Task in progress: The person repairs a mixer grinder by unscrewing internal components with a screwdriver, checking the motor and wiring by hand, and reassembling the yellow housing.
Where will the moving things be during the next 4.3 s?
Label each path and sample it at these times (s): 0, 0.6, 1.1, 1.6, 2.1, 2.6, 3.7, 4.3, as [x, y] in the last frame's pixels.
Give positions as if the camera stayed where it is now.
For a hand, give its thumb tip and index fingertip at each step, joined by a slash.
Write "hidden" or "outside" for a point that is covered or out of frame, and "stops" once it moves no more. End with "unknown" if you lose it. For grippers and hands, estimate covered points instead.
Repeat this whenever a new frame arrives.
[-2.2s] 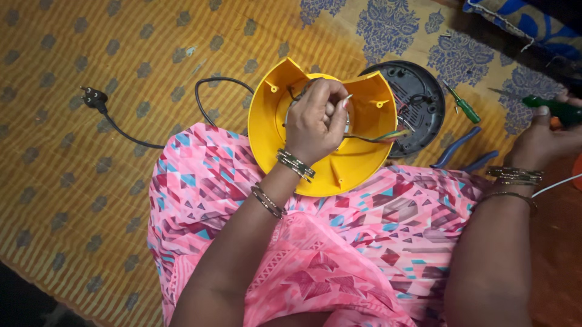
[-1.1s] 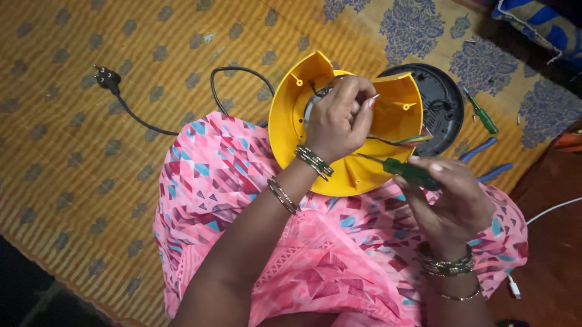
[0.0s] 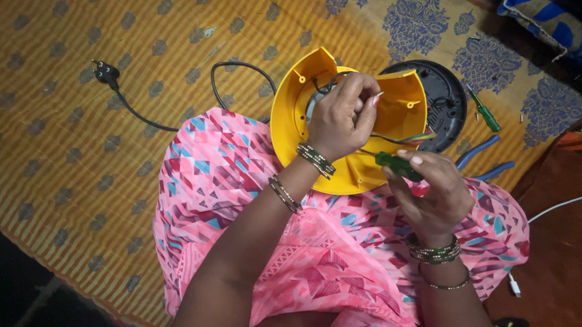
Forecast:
large green-handled screwdriver: [388, 162] [384, 167] [383, 170] [379, 172] [375, 168] [379, 166] [378, 170] [373, 166]
right hand: [385, 169]/[417, 158] [401, 184]/[412, 171] [391, 186]/[405, 185] [385, 197]/[407, 187] [389, 187]/[391, 181] [379, 185]/[396, 178] [381, 182]/[406, 190] [376, 182]/[387, 177]

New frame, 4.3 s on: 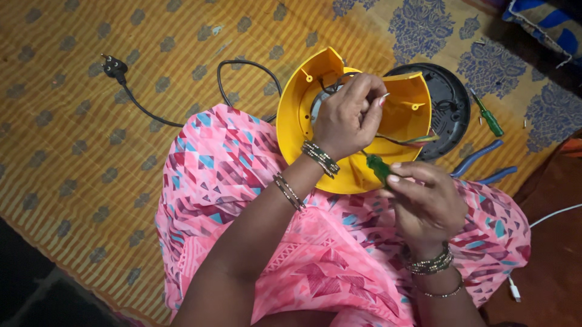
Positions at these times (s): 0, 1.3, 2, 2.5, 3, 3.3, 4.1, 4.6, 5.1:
large green-handled screwdriver: [378, 167] [384, 165] [392, 167] [391, 168] [389, 167] [384, 166] [379, 161] [374, 164] [382, 158]
right hand: [380, 184]/[392, 179] [386, 176]/[414, 171] [405, 176]/[427, 177] [409, 176]/[425, 176] [405, 175]/[422, 175] [387, 181]/[408, 176] [390, 175]/[401, 161] [369, 172]/[395, 167] [391, 164]/[404, 155]

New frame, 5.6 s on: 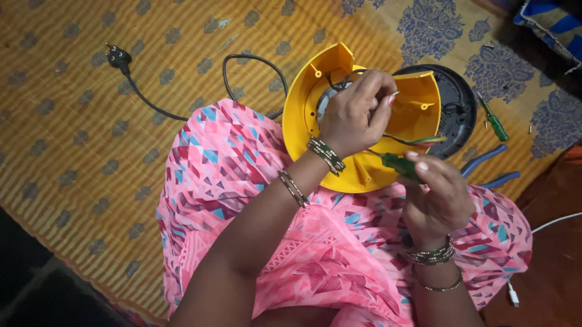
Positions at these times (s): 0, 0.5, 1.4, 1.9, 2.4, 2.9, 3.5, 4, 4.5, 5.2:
large green-handled screwdriver: [394, 163] [391, 163] [382, 174] [390, 160] [385, 162] [383, 163] [395, 163] [392, 163] stops
right hand: [401, 170]/[421, 165] [397, 170]/[417, 165] [379, 188]/[404, 187] [398, 166]/[417, 164] [397, 167]/[405, 164] [379, 169]/[407, 167] [403, 170]/[421, 166] [399, 169]/[416, 167] [401, 170]/[417, 166] [404, 172]/[414, 163]

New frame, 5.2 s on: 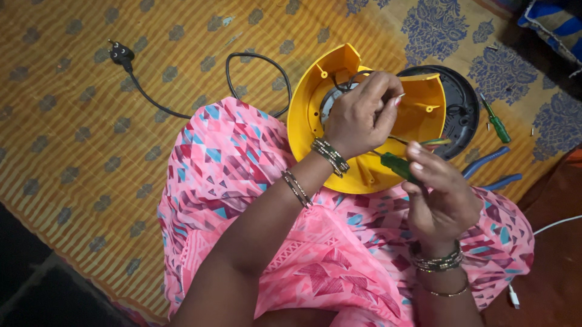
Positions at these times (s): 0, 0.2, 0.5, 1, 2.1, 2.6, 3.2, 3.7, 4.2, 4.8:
large green-handled screwdriver: [392, 163] [389, 162] [389, 164] [386, 166] [379, 162] [385, 159] [387, 158] [381, 157] [386, 162] [386, 157]
right hand: [407, 174]/[417, 165] [403, 171]/[412, 167] [392, 177]/[413, 171] [393, 180]/[405, 170] [391, 174]/[387, 171] [381, 165]/[409, 161] [399, 164]/[406, 161] [387, 166]/[397, 159] [399, 171]/[403, 168] [383, 162]/[403, 155]

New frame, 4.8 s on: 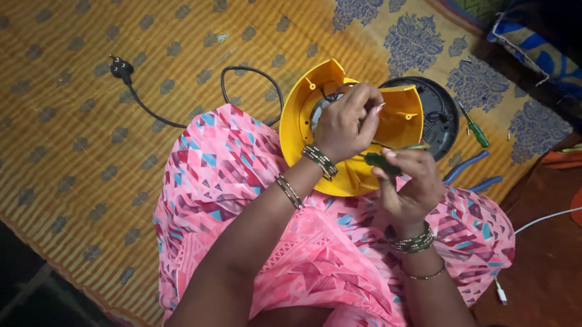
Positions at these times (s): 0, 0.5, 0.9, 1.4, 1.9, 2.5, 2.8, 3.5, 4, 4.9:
right hand: [373, 165]/[391, 159] [384, 181]/[384, 173] [379, 171]/[387, 158] [394, 172]/[393, 164] [384, 169]/[386, 162] [378, 178]/[386, 168] [394, 171]/[395, 165] [388, 170]/[396, 164] [387, 175]/[399, 162] [389, 175]/[400, 172]

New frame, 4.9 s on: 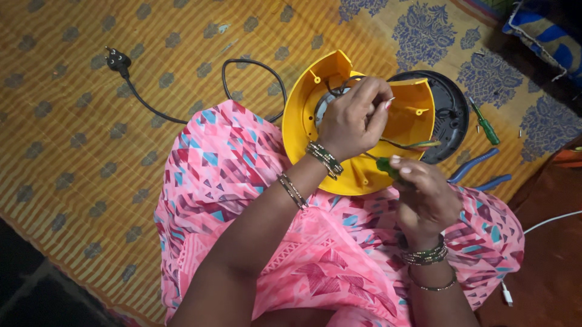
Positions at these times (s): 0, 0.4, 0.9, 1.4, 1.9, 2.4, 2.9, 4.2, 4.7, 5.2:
large green-handled screwdriver: [387, 165] [387, 164] [385, 164] [390, 160] [424, 165] [417, 164] [441, 162] [490, 127] stops
left hand: [386, 101]/[385, 95] [385, 103]/[384, 95] [386, 103]/[385, 96] [385, 103]/[385, 96] [387, 100]/[386, 94] [385, 102]/[385, 94] [382, 107]/[384, 99] [386, 111]/[387, 99] [396, 121]/[401, 115] [393, 124]/[393, 123]
right hand: [395, 173]/[407, 170] [390, 173]/[404, 169] [392, 170]/[404, 166] [392, 162]/[411, 156] [435, 179]/[472, 180] [431, 171]/[469, 167] [504, 162]/[512, 147] [462, 125]/[481, 110] [438, 119]/[418, 106] [430, 125]/[415, 105]

